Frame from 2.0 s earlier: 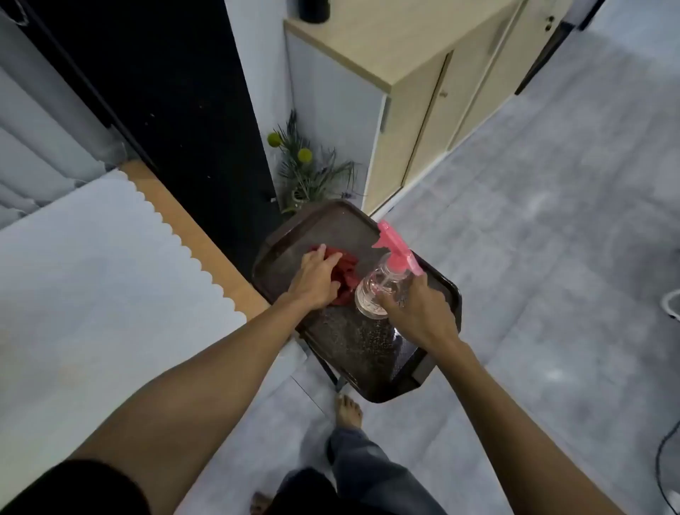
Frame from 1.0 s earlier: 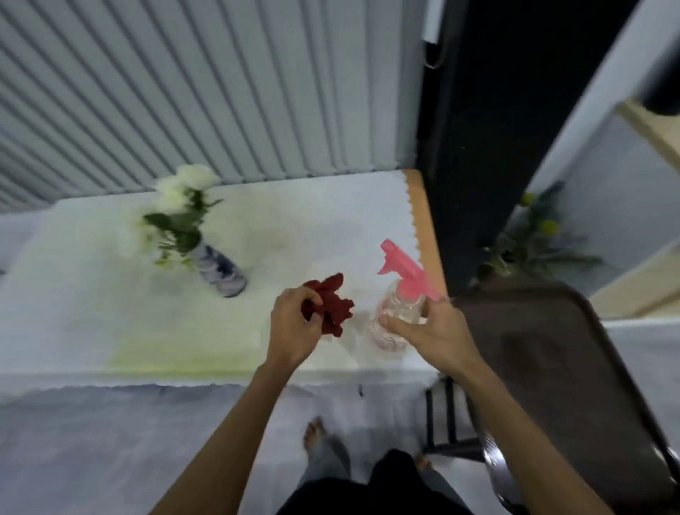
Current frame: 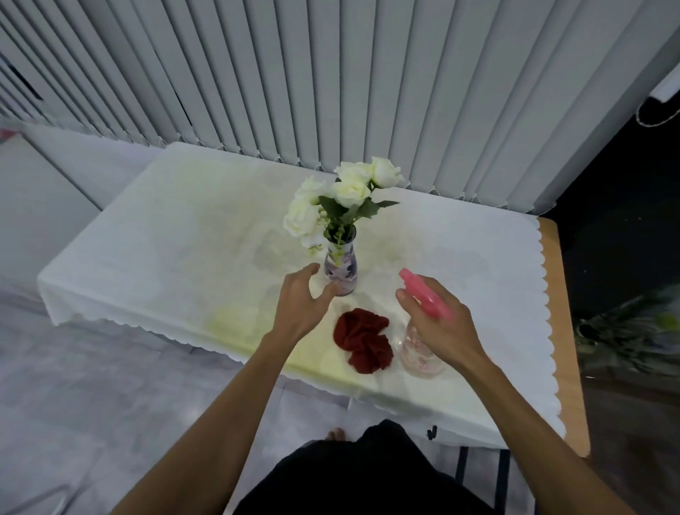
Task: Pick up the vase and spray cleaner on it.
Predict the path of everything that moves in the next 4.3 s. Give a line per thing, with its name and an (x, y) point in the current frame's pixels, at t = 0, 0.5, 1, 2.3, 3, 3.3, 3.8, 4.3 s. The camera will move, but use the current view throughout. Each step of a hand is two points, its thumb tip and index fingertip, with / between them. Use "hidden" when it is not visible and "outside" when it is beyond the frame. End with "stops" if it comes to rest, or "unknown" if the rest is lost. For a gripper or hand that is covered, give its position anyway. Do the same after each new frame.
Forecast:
clear spray bottle with pink trigger: (423, 340) (419, 333) (441, 345) (491, 296) (521, 303) (512, 313) (475, 310) (464, 251)
blue and white vase with white roses: (341, 264) (346, 266) (354, 261) (373, 191) (374, 157) (361, 158) (345, 161) (333, 202)
left hand: (338, 284)/(318, 269) (354, 246)/(340, 229) (361, 232)/(354, 231) (364, 125)/(371, 136) (357, 71)/(379, 84) (345, 76)/(366, 86) (339, 81)/(339, 102) (334, 146)/(328, 152)
right hand: (396, 292)/(396, 276) (419, 283)/(419, 268) (407, 265)/(403, 253) (443, 185)/(428, 180) (458, 176)/(437, 184) (448, 206)/(431, 206) (414, 217)/(398, 211) (463, 196)/(459, 193)

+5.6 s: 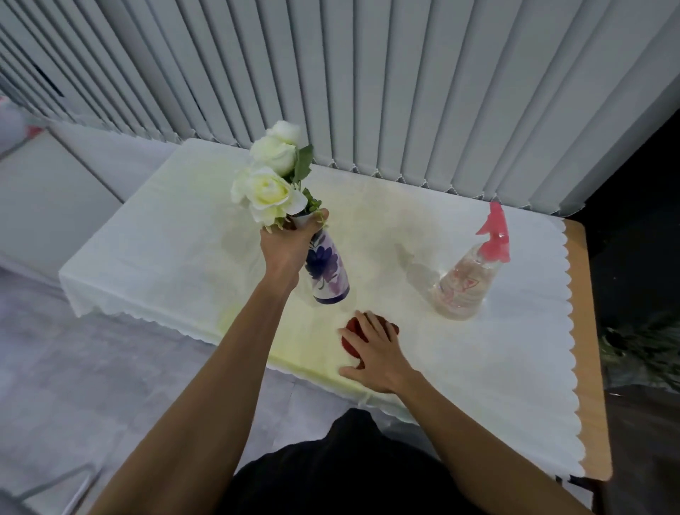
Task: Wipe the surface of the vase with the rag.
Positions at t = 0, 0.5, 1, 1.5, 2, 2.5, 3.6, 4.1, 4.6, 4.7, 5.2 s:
dark red rag: (361, 336) (359, 280) (372, 273) (375, 224) (365, 266) (370, 279) (379, 282) (381, 278) (373, 245) (363, 234) (377, 279)
blue and white vase with white roses: (323, 261) (325, 251) (352, 219) (353, 229) (351, 234) (349, 231) (359, 235) (355, 237) (355, 242) (362, 241) (371, 222)
left hand: (325, 214)/(306, 205) (316, 201)/(293, 203) (333, 169)/(304, 175) (351, 175)/(329, 173) (343, 193)/(331, 178) (334, 191)/(325, 172) (343, 192)/(338, 177) (352, 180)/(344, 179) (363, 188)/(360, 181) (370, 187)/(366, 181) (378, 171)/(361, 173)
right hand: (341, 365)/(342, 330) (389, 249)/(376, 252) (399, 255)/(403, 236) (384, 234)/(381, 211) (389, 235)/(384, 217) (396, 249)/(390, 238) (396, 253)/(387, 254) (408, 240)/(403, 239) (380, 196)/(367, 196) (385, 177)/(371, 177) (392, 252)/(380, 252)

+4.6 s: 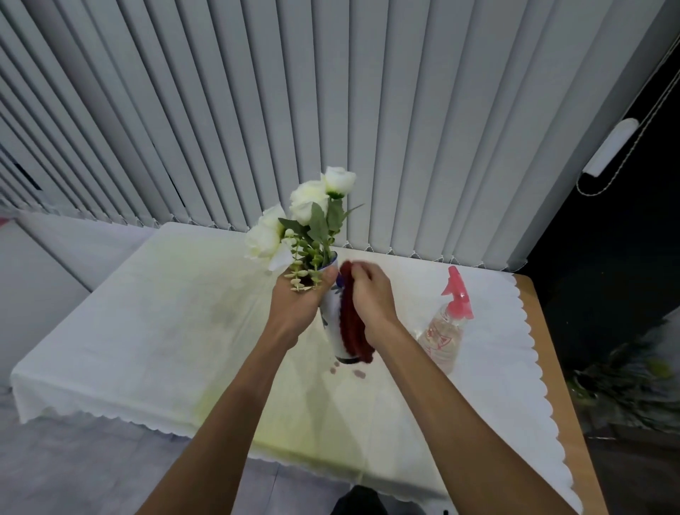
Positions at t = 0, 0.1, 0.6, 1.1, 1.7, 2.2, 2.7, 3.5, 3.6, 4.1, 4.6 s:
dark red rag: (353, 315) (344, 306) (357, 347) (349, 305) (365, 347) (354, 312) (348, 315) (365, 328) (359, 301) (357, 302) (362, 339)
blue and white vase with white roses: (336, 312) (341, 311) (347, 293) (342, 299) (350, 288) (338, 310) (335, 315) (343, 302) (345, 307) (349, 296) (332, 277)
left hand: (338, 265)/(335, 258) (345, 263)/(341, 258) (350, 249)/(336, 251) (350, 250)/(344, 247) (350, 244)/(344, 242) (352, 255)/(339, 249) (352, 262)/(342, 254) (350, 256)/(338, 263) (352, 259)/(342, 264) (357, 253)/(348, 252) (339, 226)/(325, 243)
right hand: (353, 268)/(342, 269) (356, 253)/(344, 254) (369, 317)/(357, 318) (369, 262)/(364, 263) (378, 307)/(366, 310) (375, 264)/(363, 270) (365, 258)/(348, 264) (367, 277)/(358, 283) (369, 249)/(355, 251) (366, 244)/(352, 250) (364, 294)/(357, 299)

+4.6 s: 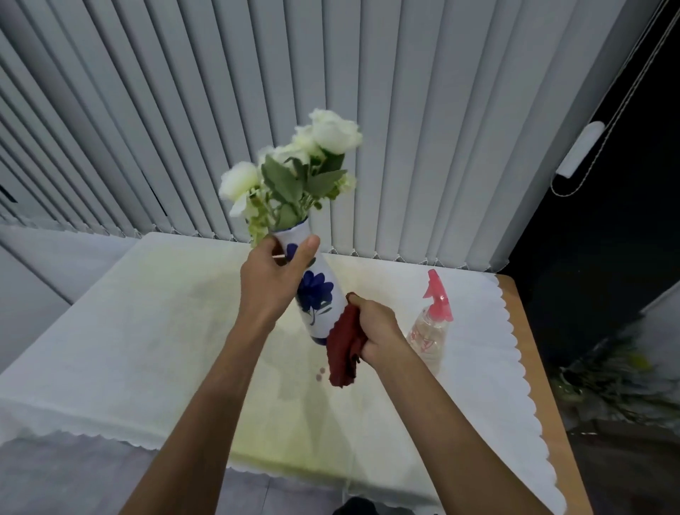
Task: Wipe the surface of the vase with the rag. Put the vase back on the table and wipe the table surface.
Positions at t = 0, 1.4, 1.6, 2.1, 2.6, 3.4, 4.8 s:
dark red rag: (344, 345) (334, 352) (327, 371) (362, 376) (356, 370) (335, 370) (236, 354)
blue and white vase with white roses: (311, 285) (313, 294) (313, 308) (316, 307) (324, 285) stops
left hand: (314, 234)/(303, 251) (300, 253)/(299, 251) (308, 268)/(303, 265) (315, 278)/(307, 272) (322, 264)/(316, 260) (288, 371)/(280, 359) (229, 396)/(218, 378)
right hand: (345, 300)/(339, 306) (342, 327)/(320, 329) (331, 338)/(319, 347) (371, 340)/(359, 354) (356, 331)/(355, 344) (333, 377)/(339, 360) (233, 357)/(234, 341)

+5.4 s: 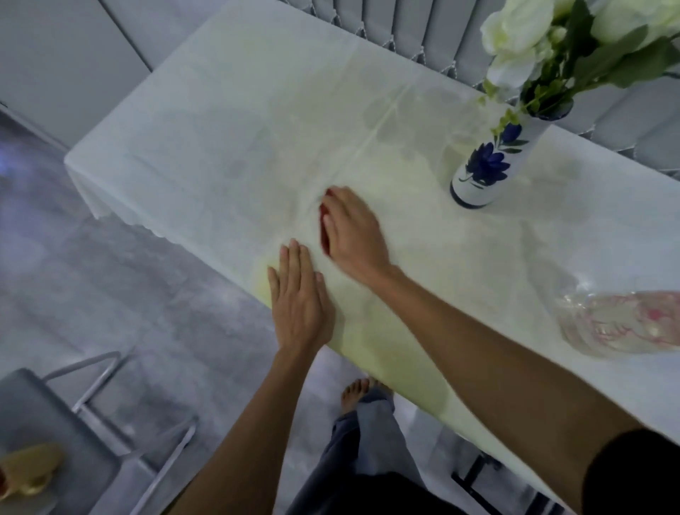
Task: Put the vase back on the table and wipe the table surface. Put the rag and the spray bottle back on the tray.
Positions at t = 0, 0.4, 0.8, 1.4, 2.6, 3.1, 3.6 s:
dark red rag: (326, 221) (487, 302) (482, 373) (487, 395) (554, 418) outside outside
clear spray bottle with pink trigger: (637, 322) (637, 322) (637, 322) (637, 322) outside outside outside
left hand: (311, 276)/(296, 248) (347, 289)/(334, 258) (414, 329)/(400, 293) (414, 330)/(401, 294) (540, 447)/(558, 401) outside outside
right hand: (330, 214)/(332, 204) (507, 286)/(509, 266) (499, 355)/(504, 326) (506, 386)/(515, 360) outside outside outside

